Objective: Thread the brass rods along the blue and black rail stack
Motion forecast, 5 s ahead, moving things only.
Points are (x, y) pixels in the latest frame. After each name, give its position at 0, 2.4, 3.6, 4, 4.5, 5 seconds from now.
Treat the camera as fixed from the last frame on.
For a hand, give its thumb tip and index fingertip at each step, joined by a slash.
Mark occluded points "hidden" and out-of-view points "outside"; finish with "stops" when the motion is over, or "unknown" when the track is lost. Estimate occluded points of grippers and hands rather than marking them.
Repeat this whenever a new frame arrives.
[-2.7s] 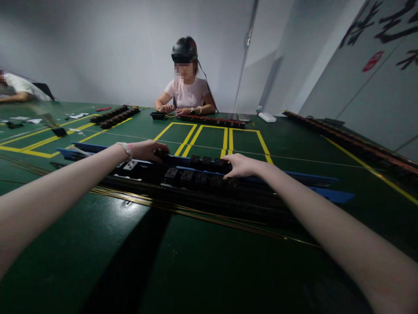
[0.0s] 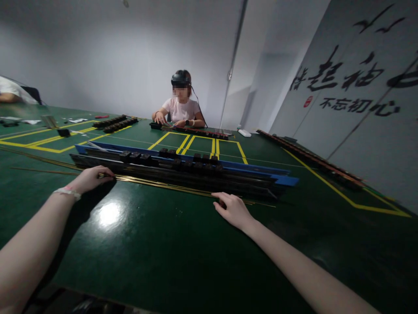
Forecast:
thin brass rod: (167, 186) (156, 171) (188, 170) (191, 168) (193, 167) (194, 167)
right hand: (216, 203)/(210, 196) (241, 185)/(244, 174) (253, 182)/(252, 172) (256, 182)/(257, 173) (262, 180)/(259, 175) (262, 180)/(259, 174)

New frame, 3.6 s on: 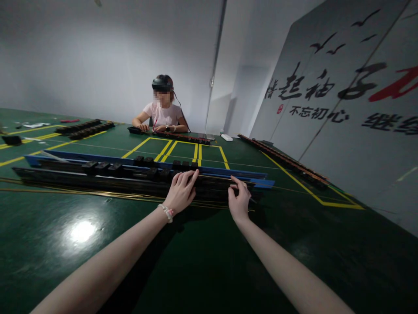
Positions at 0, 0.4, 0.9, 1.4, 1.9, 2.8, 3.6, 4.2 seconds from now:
thin brass rod: (163, 179) (167, 177) (170, 175) (171, 175) stops
left hand: (193, 188)/(199, 169) (193, 191)/(202, 173) (192, 192)/(205, 176) (193, 192)/(205, 176) (193, 193)/(204, 175) (185, 185)/(195, 174) (179, 183)/(189, 174) (173, 182)/(182, 173)
right hand: (231, 187)/(230, 178) (234, 188)/(235, 178) (239, 185)/(237, 179) (240, 184)/(237, 179) (238, 186)/(234, 180) (228, 187)/(225, 179) (220, 190)/(219, 177) (222, 189)/(220, 178)

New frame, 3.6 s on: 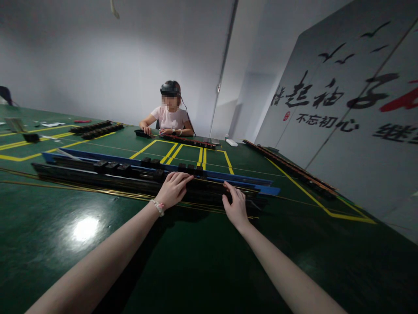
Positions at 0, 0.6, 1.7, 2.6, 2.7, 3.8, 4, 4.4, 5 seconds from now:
left hand: (185, 186)/(194, 177) (179, 185)/(188, 176) (173, 178)/(176, 176) (153, 186)/(162, 171) (150, 184)/(159, 170) (127, 170)/(128, 167) (126, 169)/(128, 167) (128, 170)/(130, 166) (123, 168)/(124, 164)

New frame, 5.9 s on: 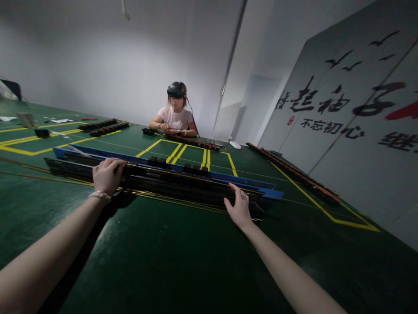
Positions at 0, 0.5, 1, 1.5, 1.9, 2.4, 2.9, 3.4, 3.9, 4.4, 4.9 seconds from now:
left hand: (124, 164)/(125, 163) (124, 164)/(123, 163) (122, 163)/(118, 160) (120, 163)/(117, 159) (117, 163)/(118, 161) (115, 164)/(117, 160) (113, 164)/(110, 157) (108, 165)/(110, 159) (112, 167)/(111, 159) (146, 179)/(154, 168) (138, 173)/(143, 167)
right hand: (226, 197)/(229, 184) (226, 199)/(227, 184) (229, 196)/(228, 184) (231, 195)/(231, 185) (228, 196)/(230, 183) (227, 197)/(229, 184) (225, 199)/(224, 184) (237, 193)/(236, 186) (230, 195)/(232, 185) (225, 199)/(226, 182) (224, 200)/(224, 182)

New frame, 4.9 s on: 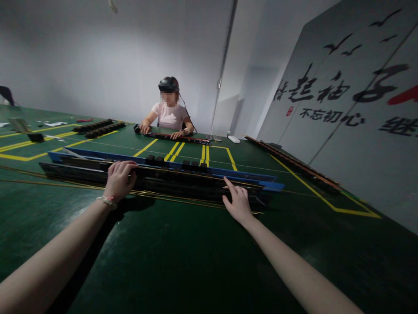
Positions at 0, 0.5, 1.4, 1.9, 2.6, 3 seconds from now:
left hand: (136, 173)/(141, 166) (159, 183)/(166, 169) (147, 179)/(154, 167) (144, 174)/(148, 168) (147, 178)/(157, 169) (132, 171)/(136, 166)

